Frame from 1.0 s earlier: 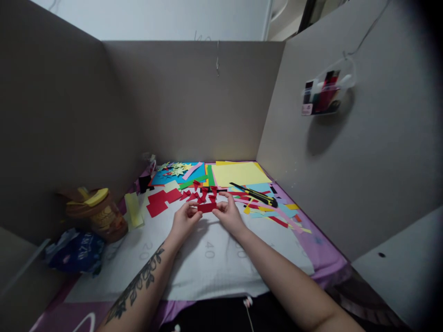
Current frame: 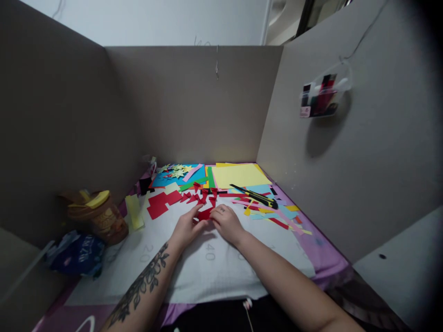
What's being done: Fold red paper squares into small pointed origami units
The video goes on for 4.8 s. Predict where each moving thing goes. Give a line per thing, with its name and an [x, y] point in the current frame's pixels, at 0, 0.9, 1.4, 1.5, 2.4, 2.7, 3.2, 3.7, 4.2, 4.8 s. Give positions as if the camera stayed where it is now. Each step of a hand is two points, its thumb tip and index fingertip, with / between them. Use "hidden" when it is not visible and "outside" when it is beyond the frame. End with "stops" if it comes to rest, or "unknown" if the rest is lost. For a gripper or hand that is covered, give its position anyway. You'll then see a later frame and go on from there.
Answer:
left hand: [203, 220]/[204, 205] [199, 226]/[207, 227] [201, 230]/[209, 233] [201, 231]/[209, 234] [200, 231]/[209, 230] [202, 231]/[208, 232] [203, 231]/[208, 232] [201, 231]/[209, 231] [198, 225]/[206, 224] [203, 223]/[204, 227]
right hand: [213, 219]/[209, 220] [215, 222]/[210, 226] [213, 220]/[212, 223] [213, 219]/[212, 223] [211, 217]/[211, 220] [211, 217]/[211, 220] [210, 221]/[212, 215] [215, 219]/[211, 221] [215, 223]/[207, 224] [215, 225]/[207, 229]

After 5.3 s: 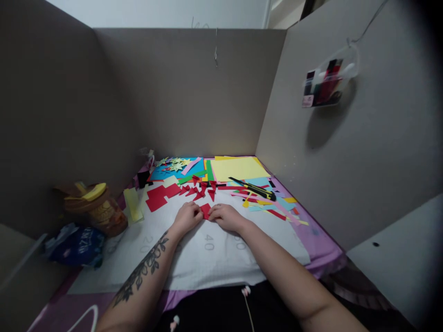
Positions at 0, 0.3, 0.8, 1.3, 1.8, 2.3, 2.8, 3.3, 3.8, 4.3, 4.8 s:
left hand: [202, 213]/[201, 216] [201, 213]/[200, 216] [201, 213]/[201, 216] [200, 213]/[199, 213] [197, 210]/[198, 208] [195, 211]/[198, 209] [204, 206]/[206, 204] [201, 212]/[201, 209] [200, 215]/[204, 212] [201, 216]/[206, 216] [200, 218]/[209, 215]
right hand: [215, 218]/[207, 222] [215, 218]/[206, 220] [214, 219]/[206, 222] [210, 221]/[203, 222] [212, 216]/[199, 213] [213, 216]/[207, 218] [215, 208]/[215, 204] [211, 208]/[208, 199] [206, 212]/[204, 213] [212, 207]/[209, 211] [212, 205]/[209, 209]

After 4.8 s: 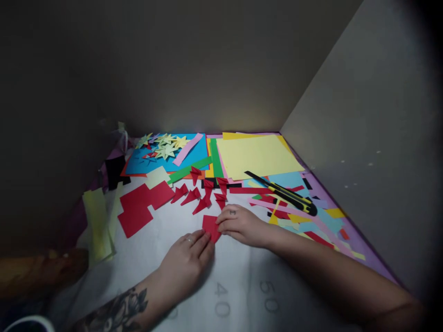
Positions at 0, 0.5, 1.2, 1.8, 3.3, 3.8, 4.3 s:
left hand: [204, 254]/[218, 245] [206, 254]/[215, 245] [209, 253]/[218, 243] [207, 255]/[217, 245] [208, 258]/[220, 249] [210, 262]/[219, 255] [202, 243]/[206, 235]
right hand: [222, 230]/[217, 235] [218, 222]/[219, 226] [217, 221]/[218, 225] [219, 222]/[219, 225] [226, 219]/[220, 219] [230, 237]/[215, 234] [230, 237]/[216, 233]

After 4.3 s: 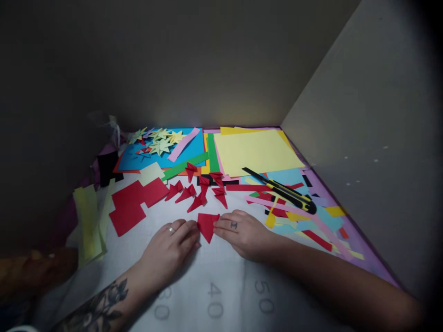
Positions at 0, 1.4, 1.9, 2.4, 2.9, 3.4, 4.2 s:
left hand: [196, 242]/[200, 234] [205, 224]/[206, 229] [207, 223]/[206, 228] [207, 223]/[205, 228] [197, 218]/[197, 218] [204, 226]/[206, 221] [214, 226]/[205, 217]
right hand: [226, 236]/[211, 232] [227, 241]/[215, 242] [228, 239]/[213, 241] [227, 240]/[213, 243] [228, 249]/[217, 253] [230, 250]/[219, 256] [225, 226]/[230, 235]

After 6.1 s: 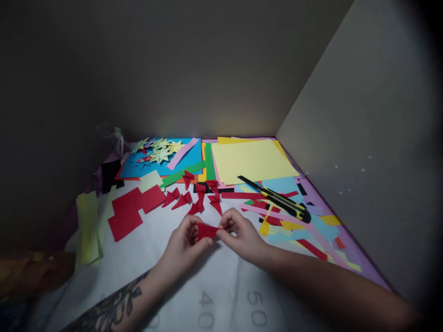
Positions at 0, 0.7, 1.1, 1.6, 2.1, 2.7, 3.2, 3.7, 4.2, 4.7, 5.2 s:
red origami paper: [207, 232] [203, 229] [205, 229] [206, 230] [204, 235] [209, 239] [212, 222] [214, 235] [215, 236] [218, 234] [221, 226]
left hand: [212, 237]/[202, 229] [212, 231]/[200, 223] [213, 236]/[204, 225] [216, 238]/[207, 227] [212, 240]/[209, 231] [205, 229]/[202, 231] [212, 236]/[208, 235] [206, 239]/[210, 241] [209, 241]/[209, 245] [212, 238]/[205, 240] [211, 237]/[205, 237]
right hand: [220, 232]/[222, 228] [222, 235]/[217, 234] [218, 236]/[212, 235] [220, 238]/[213, 238] [220, 233]/[218, 236] [218, 236]/[218, 233] [215, 232]/[219, 217] [216, 235]/[216, 237] [223, 234]/[220, 235] [215, 237]/[218, 233] [215, 235]/[220, 222]

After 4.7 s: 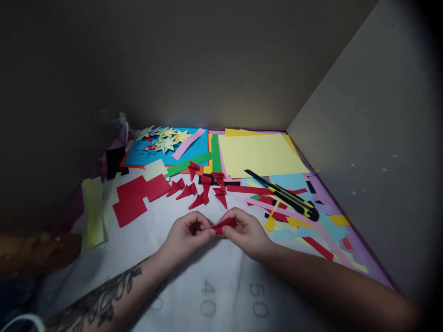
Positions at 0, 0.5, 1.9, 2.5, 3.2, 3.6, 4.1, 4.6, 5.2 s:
red origami paper: [223, 226] [226, 218] [223, 219] [223, 221] [227, 222] [225, 223] [225, 225] [218, 228] [217, 233]
left hand: [216, 230]/[210, 231] [215, 228]/[210, 228] [211, 225]/[212, 227] [211, 224]/[211, 229] [213, 228]/[212, 224] [214, 229]/[215, 227] [215, 230]/[213, 230] [218, 231]/[215, 220] [216, 232]/[213, 219]
right hand: [219, 228]/[223, 225] [219, 227]/[225, 215] [221, 227]/[222, 212] [219, 231]/[221, 214] [222, 225]/[225, 214] [225, 224]/[225, 220] [226, 226]/[223, 223] [230, 235]/[218, 240] [224, 249]/[219, 249]

